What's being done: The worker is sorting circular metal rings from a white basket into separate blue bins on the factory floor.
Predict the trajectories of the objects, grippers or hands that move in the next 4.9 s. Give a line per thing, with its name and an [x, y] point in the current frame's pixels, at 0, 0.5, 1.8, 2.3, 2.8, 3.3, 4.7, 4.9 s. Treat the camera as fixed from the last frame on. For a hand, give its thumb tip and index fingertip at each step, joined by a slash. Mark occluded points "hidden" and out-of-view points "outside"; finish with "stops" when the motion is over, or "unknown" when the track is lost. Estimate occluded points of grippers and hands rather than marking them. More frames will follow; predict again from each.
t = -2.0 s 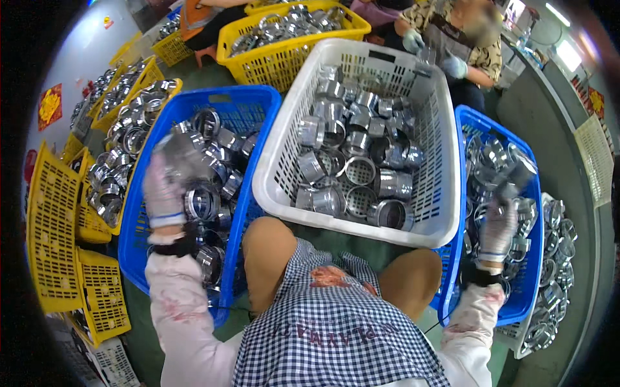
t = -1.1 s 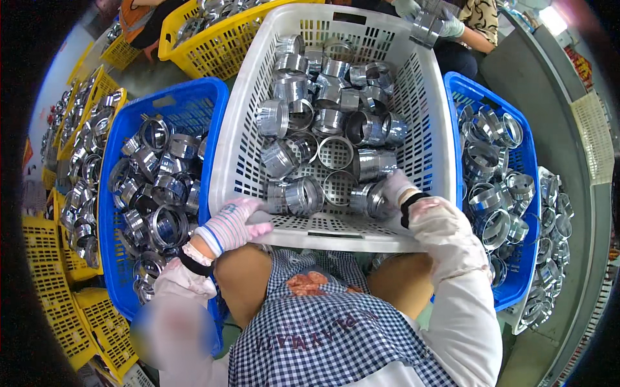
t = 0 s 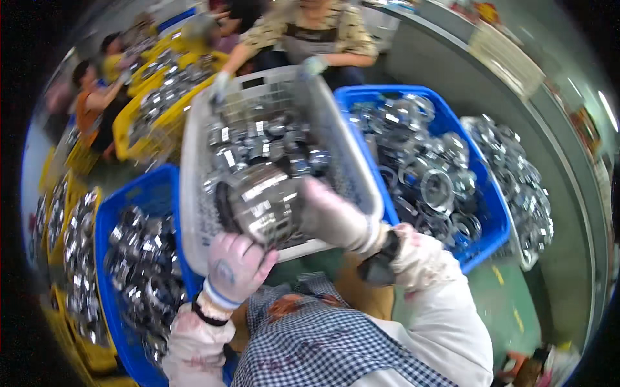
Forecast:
nested metal rings: [262, 203] [439, 189] stops
nested metal rings: [265, 239] [265, 239] [267, 200] [254, 205] [237, 200] [159, 192] hidden hidden
wide threaded metal ring: hidden hidden hidden [475, 235] [475, 235] [475, 235] [465, 226] [469, 220]
left hand: [273, 251]/[258, 253] [119, 263]/[117, 255] [260, 250]/[247, 214] [261, 246]/[252, 243] [222, 221]/[223, 221] [133, 219]/[150, 205] unknown
right hand: [294, 191]/[268, 193] [436, 183]/[438, 181] [286, 197]/[282, 186] [281, 180]/[264, 187] [248, 250]/[244, 233] [319, 230]/[317, 228] [461, 222]/[469, 221] [459, 230]/[465, 231]

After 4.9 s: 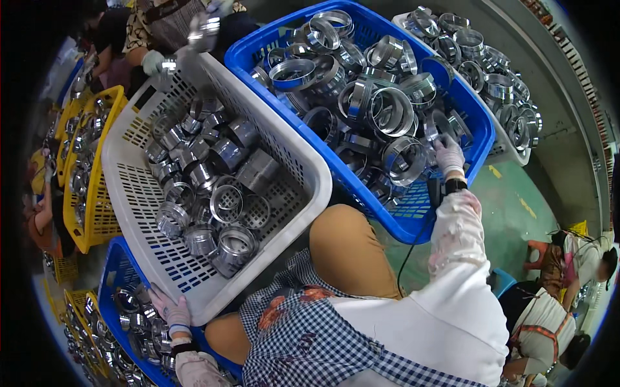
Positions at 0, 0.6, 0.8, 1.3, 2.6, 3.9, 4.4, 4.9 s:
wide threaded metal ring: [441, 129] [283, 160] [226, 203] [184, 306] outside outside hidden hidden
shiny metal ring: hidden hidden hidden hidden outside [228, 386] outside outside
left hand: [179, 300]/[150, 283] [200, 308]/[168, 293] [205, 331]/[173, 320] [227, 333]/[199, 315] outside [250, 372]/[226, 364] outside [235, 381]/[232, 383]
right hand: [434, 144]/[441, 142] [335, 167]/[321, 168] [274, 208]/[266, 205] [236, 298]/[224, 290] [238, 249]/[225, 237] [250, 280]/[233, 260] stops

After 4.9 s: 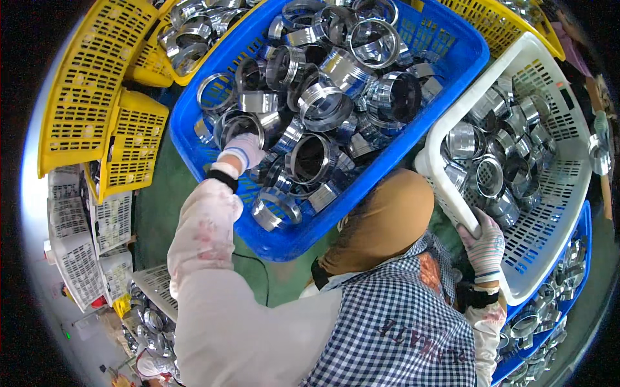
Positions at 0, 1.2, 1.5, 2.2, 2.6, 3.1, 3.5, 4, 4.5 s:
shiny metal ring: [239, 131] [250, 115] hidden hidden hidden hidden hidden hidden hidden
wide threaded metal ring: [346, 72] [311, 63] [293, 73] [273, 110] [277, 112] [294, 91] stops
nested metal rings: hidden hidden hidden hidden [477, 191] [482, 214] [519, 155] [575, 228] [541, 257]
left hand: [263, 153]/[256, 144] [336, 99]/[338, 96] [292, 104]/[290, 82] [293, 144]/[291, 125] [298, 148]/[292, 130] [320, 160]/[326, 132] [463, 181]/[470, 136] [502, 237]/[505, 217] [523, 256]/[521, 242]
right hand: [461, 229]/[477, 209] [456, 234]/[474, 213] [457, 232]/[476, 212] [468, 201]/[478, 173] [457, 201]/[456, 194] [457, 233]/[462, 227] [525, 175]/[522, 169] [519, 225]/[536, 205] [523, 245]/[522, 225]

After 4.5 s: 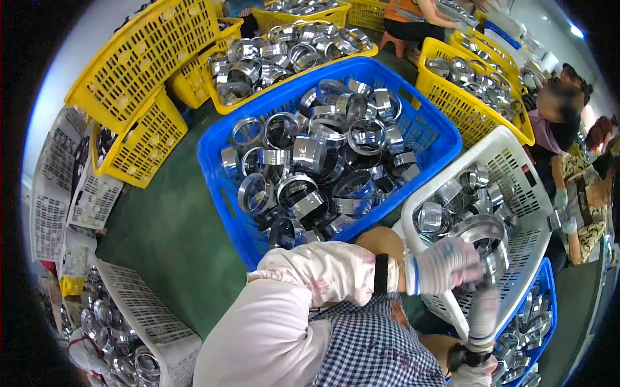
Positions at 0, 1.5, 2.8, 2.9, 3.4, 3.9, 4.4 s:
nested metal rings: [480, 247] [289, 191] [325, 198] [325, 198] hidden hidden hidden
nested metal rings: hidden hidden [470, 259] [471, 257] [456, 284] [460, 276] [488, 267]
nested threaded metal rings: hidden hidden [495, 221] [499, 223] [508, 242] [504, 255] [523, 249]
left hand: [475, 276]/[473, 268] [309, 212]/[311, 197] [459, 260]/[463, 238] [462, 265]/[466, 237] [459, 254]/[458, 252] [463, 254]/[466, 255] [486, 269]/[475, 278]
right hand: [477, 280]/[477, 269] [454, 262]/[461, 250] [485, 247]/[485, 242] [488, 246]/[488, 244] [499, 283]/[500, 250] [481, 266]/[488, 255] [496, 260]/[500, 256]

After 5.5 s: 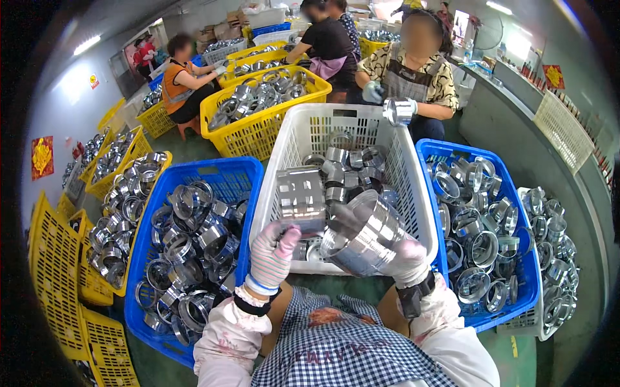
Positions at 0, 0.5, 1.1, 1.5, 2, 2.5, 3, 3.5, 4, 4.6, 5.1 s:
nested metal rings: [301, 200] [307, 206] [323, 203] [270, 212] [183, 275] hidden hidden hidden hidden hidden hidden
nested threaded metal rings: [363, 237] [361, 221] [365, 224] [354, 237] [504, 218] [352, 234] [320, 219] [313, 232] [327, 230] [489, 246] hidden
left hand: [297, 230]/[300, 229] [317, 246]/[304, 243] [309, 237]/[303, 226] [234, 208]/[252, 211] [174, 263]/[159, 254] [362, 279]/[350, 261] [295, 236]/[296, 229] [255, 223]/[286, 228] [240, 213]/[231, 206] [188, 260]/[175, 246] [208, 259]/[197, 242]
right hand: [409, 248]/[354, 207] [338, 242]/[333, 220] [339, 250]/[334, 232] [340, 259]/[328, 248] [478, 213]/[487, 213] [391, 229]/[377, 231] [331, 255]/[331, 245] [331, 267]/[338, 263] [331, 271]/[336, 260] [463, 218]/[474, 206] [374, 224]/[381, 225]

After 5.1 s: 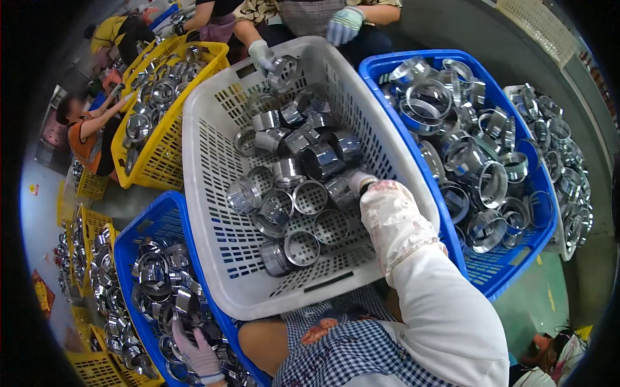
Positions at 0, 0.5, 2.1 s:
nested metal rings: [344, 190] [295, 204] [468, 159]
left hand: [194, 331]/[174, 320] [282, 270]/[261, 251] [134, 327]/[130, 318]
right hand: [347, 181]/[354, 176] [304, 189]/[297, 177] [455, 206]/[456, 204]

